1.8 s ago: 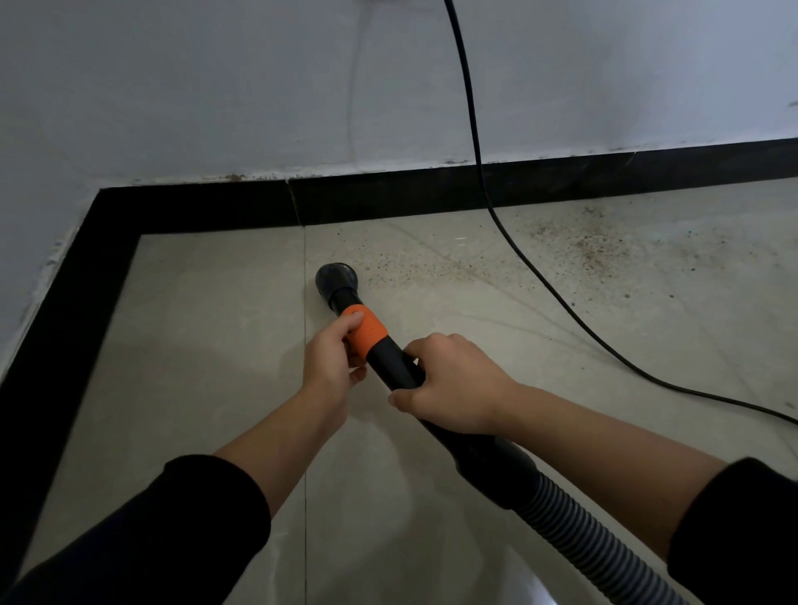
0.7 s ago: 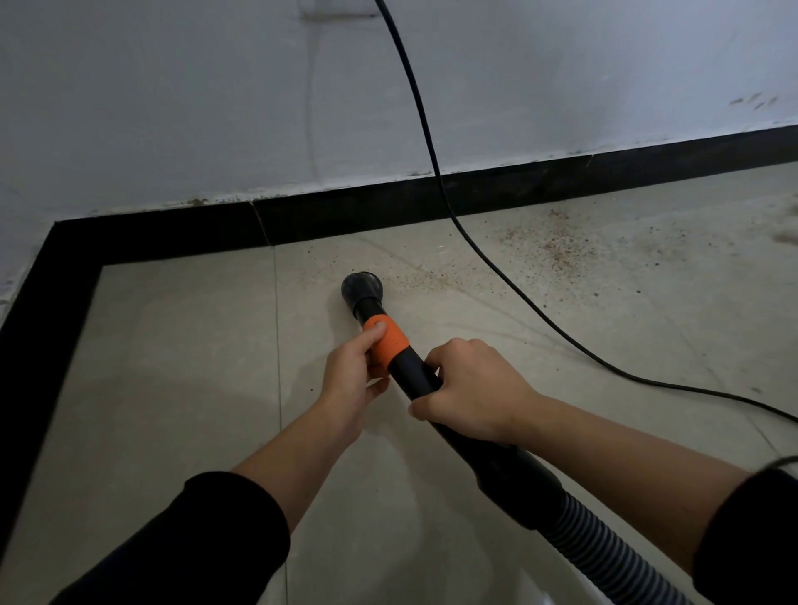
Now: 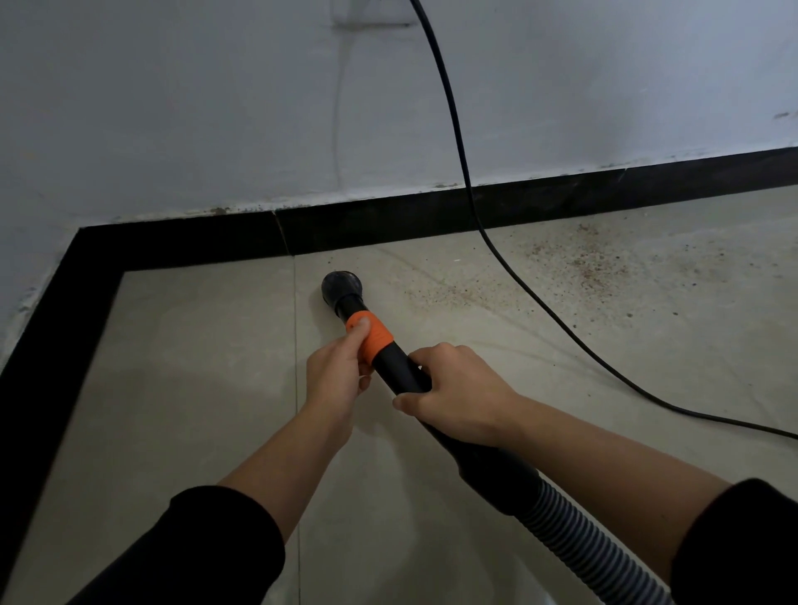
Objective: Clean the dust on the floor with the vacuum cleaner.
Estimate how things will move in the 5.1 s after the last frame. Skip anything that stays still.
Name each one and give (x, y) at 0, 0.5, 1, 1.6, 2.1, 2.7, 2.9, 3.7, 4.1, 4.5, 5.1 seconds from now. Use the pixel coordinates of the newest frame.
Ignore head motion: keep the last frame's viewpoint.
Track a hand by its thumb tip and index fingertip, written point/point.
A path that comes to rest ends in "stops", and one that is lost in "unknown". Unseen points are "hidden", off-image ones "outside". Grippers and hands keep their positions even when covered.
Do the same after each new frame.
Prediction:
black and orange vacuum wand with hose: (395, 368) (362, 358) (351, 336) (361, 326) (391, 326) (404, 347) (407, 354) (455, 386) (470, 395) (503, 392) (531, 395)
left hand: (366, 318)/(371, 341) (335, 315)/(336, 337) (324, 294)/(326, 318) (332, 285)/(334, 299) (365, 285)/(366, 296) (381, 306)/(379, 316) (382, 311)/(383, 322) (429, 333)/(432, 348) (442, 340)/(445, 358) (472, 335)/(474, 354) (503, 337)/(501, 353)
right hand: (397, 394)/(414, 390) (364, 384)/(378, 377) (354, 360)/(366, 356) (363, 348)/(375, 346) (393, 349)/(408, 348) (407, 374)/(420, 370) (410, 381)/(424, 377) (459, 417)/(484, 416) (474, 429)/(496, 423) (507, 424)/(530, 421) (538, 430)/(565, 427)

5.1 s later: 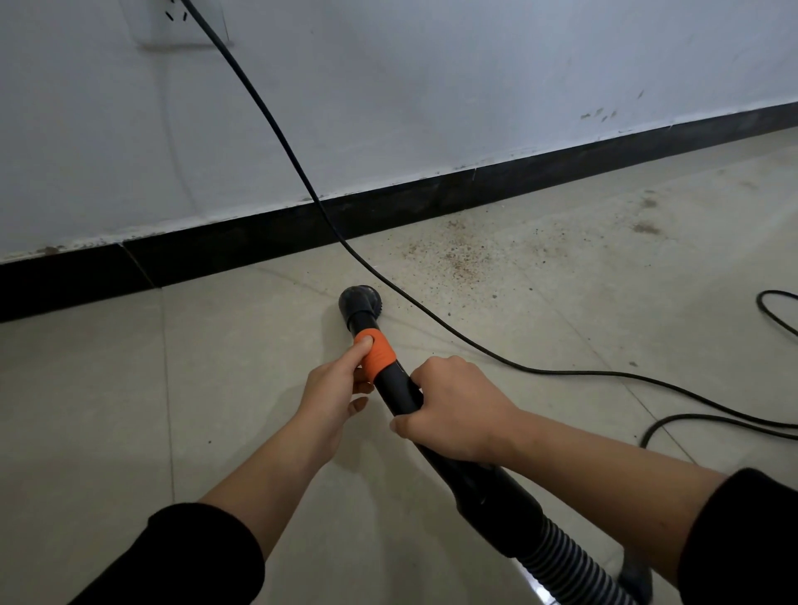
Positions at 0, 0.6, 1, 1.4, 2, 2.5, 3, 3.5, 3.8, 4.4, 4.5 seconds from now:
black and orange vacuum wand with hose: (395, 385) (355, 389) (319, 367) (318, 342) (333, 345) (353, 359) (392, 365) (424, 391) (434, 396) (498, 456) (509, 466)
left hand: (367, 336)/(372, 351) (322, 343)/(329, 362) (290, 329)/(292, 343) (292, 313)/(295, 323) (306, 311)/(314, 319) (324, 321)/(331, 330) (366, 325)/(371, 333) (397, 349)/(402, 358) (410, 350)/(407, 361) (471, 398)/(459, 411) (485, 408)/(469, 422)
right hand: (399, 416)/(421, 408) (360, 420)/(378, 410) (322, 394)/(336, 385) (319, 365)/(333, 358) (329, 366)/(344, 362) (346, 380)/(367, 377) (384, 386)/(405, 384) (416, 414)/(443, 416) (428, 422)/(457, 424) (502, 484)/(523, 476) (514, 498)/(537, 490)

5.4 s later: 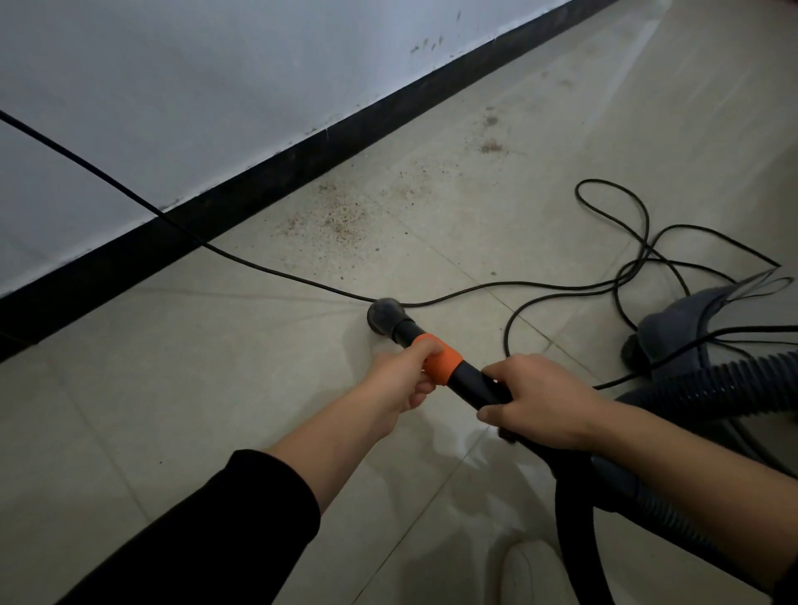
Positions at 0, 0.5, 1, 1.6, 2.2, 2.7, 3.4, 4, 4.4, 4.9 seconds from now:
black and orange vacuum wand with hose: (471, 383) (398, 326) (397, 363) (417, 355) (359, 334) (360, 329) (415, 331) (457, 342) (475, 350) (408, 320)
left hand: (440, 343)/(434, 359) (377, 288)/(375, 306) (371, 328)/(366, 343) (392, 317)/(388, 333) (334, 304)/(335, 316) (333, 301)/(337, 310) (391, 301)/(393, 309) (434, 308)/(438, 317) (453, 313)/(453, 319) (386, 293)/(388, 300)
right hand: (478, 408)/(495, 404) (399, 345)/(417, 343) (400, 384)/(422, 379) (422, 376)/(439, 374) (366, 354)/(379, 351) (364, 348)/(375, 344) (418, 349)/(427, 347) (460, 362)/(469, 360) (476, 369)/(484, 365) (408, 338)/(419, 337)

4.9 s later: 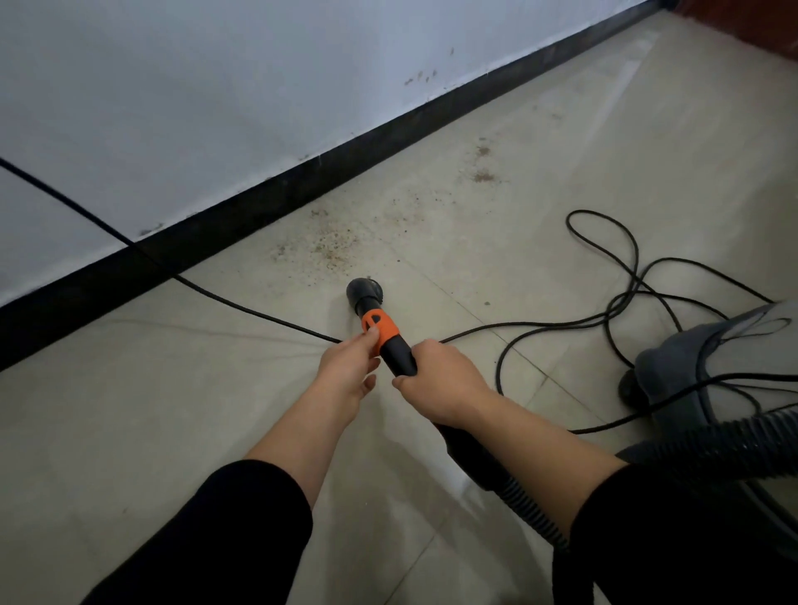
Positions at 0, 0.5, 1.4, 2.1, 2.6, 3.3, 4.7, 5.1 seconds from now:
black and orange vacuum wand with hose: (399, 355) (398, 329) (396, 296) (349, 310) (337, 320) (366, 334) (295, 309) (274, 305)
left hand: (376, 326)/(378, 332) (372, 300)/(372, 308) (381, 269)/(382, 281) (335, 285)/(333, 296) (316, 293)/(315, 305) (343, 298)/(345, 313) (273, 279)/(274, 298) (248, 276)/(251, 296)
right hand: (399, 376)/(410, 375) (400, 342)/(414, 340) (396, 307)/(413, 301) (351, 321)/(357, 306) (340, 336)/(349, 315) (369, 350)/(383, 337) (300, 328)/(308, 310) (279, 320)/(285, 309)

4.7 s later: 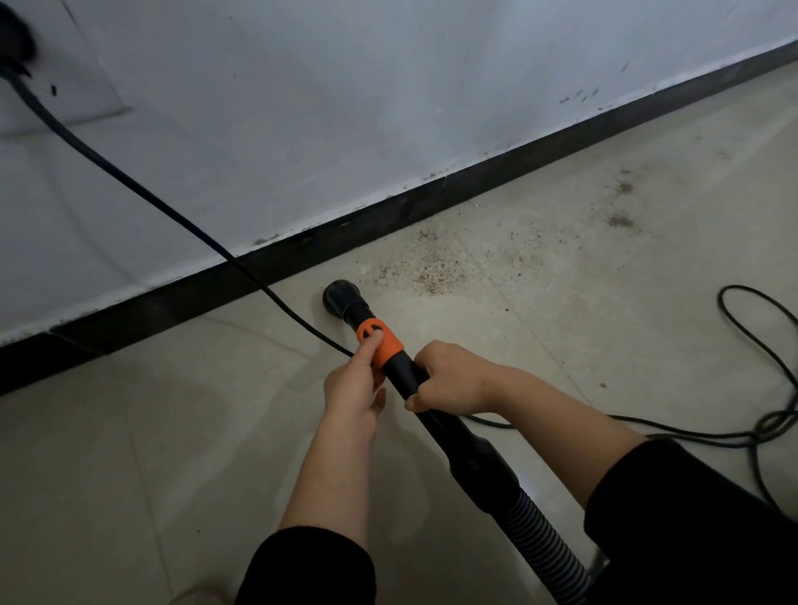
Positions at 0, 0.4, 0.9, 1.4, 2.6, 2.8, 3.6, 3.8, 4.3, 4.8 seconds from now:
black and orange vacuum wand with hose: (404, 374) (380, 360) (351, 354) (372, 343) (429, 358) (441, 359) (495, 380) (517, 399) (541, 425) (567, 418)
left hand: (385, 332)/(379, 348) (358, 320)/(355, 339) (325, 319)/(327, 341) (347, 307)/(351, 333) (407, 317)/(407, 340) (419, 318)/(417, 340) (479, 332)/(474, 358) (504, 352)/(498, 376) (527, 376)/(518, 398) (561, 368)/(549, 386)
right hand: (407, 401)/(422, 386) (384, 383)/(394, 374) (361, 373)/(370, 362) (381, 362)/(388, 348) (435, 377)/(452, 363) (445, 380)/(464, 365) (497, 406)/(518, 387) (516, 431)/(540, 416) (543, 461)/(562, 454) (568, 448)/(586, 444)

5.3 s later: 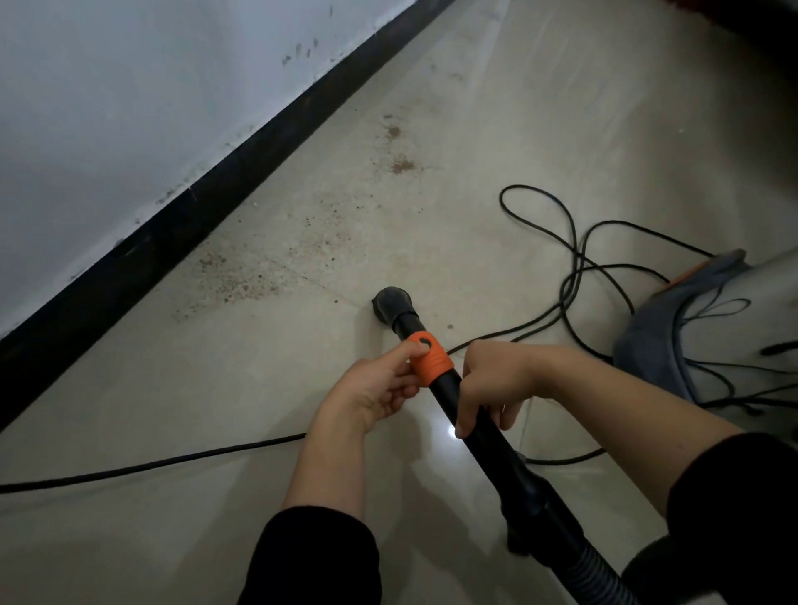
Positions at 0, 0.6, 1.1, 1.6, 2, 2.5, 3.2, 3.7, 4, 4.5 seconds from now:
black and orange vacuum wand with hose: (450, 393) (462, 408) (437, 364) (402, 371) (387, 358) (416, 337) (398, 329) (368, 344) (340, 351) (300, 357)
left hand: (426, 346)/(423, 368) (442, 360)/(432, 376) (419, 315)/(409, 332) (378, 322)/(366, 345) (364, 310)/(358, 330) (395, 288)/(390, 311) (378, 283)/(370, 306) (341, 298)/(338, 320) (312, 302)/(310, 327) (264, 311)/(263, 337)
right hand: (456, 431)/(471, 418) (470, 447)/(481, 433) (444, 394)/(449, 384) (408, 403)/(415, 394) (387, 391)/(409, 386) (413, 365)/(434, 365) (402, 351)/(404, 355) (375, 369)/(376, 370) (344, 375)/(351, 375) (304, 381)/(313, 383)

